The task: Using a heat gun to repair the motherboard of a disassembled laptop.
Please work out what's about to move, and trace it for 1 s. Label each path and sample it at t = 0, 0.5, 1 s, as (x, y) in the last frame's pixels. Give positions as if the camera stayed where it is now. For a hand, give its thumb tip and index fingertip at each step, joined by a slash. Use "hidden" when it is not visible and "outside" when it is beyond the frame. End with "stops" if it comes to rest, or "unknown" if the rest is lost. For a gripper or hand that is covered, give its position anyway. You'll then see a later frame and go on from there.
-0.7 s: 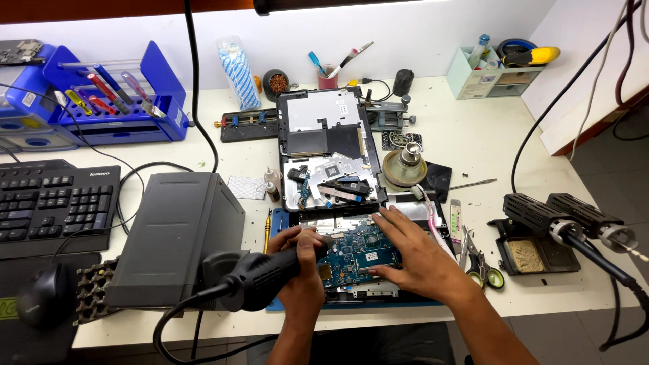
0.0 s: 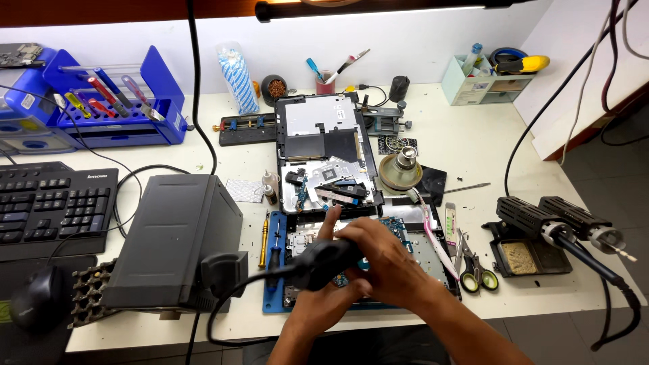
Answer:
black heat gun: (327, 261) (314, 240) (296, 253)
left hand: (363, 279)/(335, 210) (294, 254)/(291, 234) (300, 254)/(300, 233)
right hand: (348, 262)/(338, 236) (323, 263)/(319, 244) (313, 263)/(302, 243)

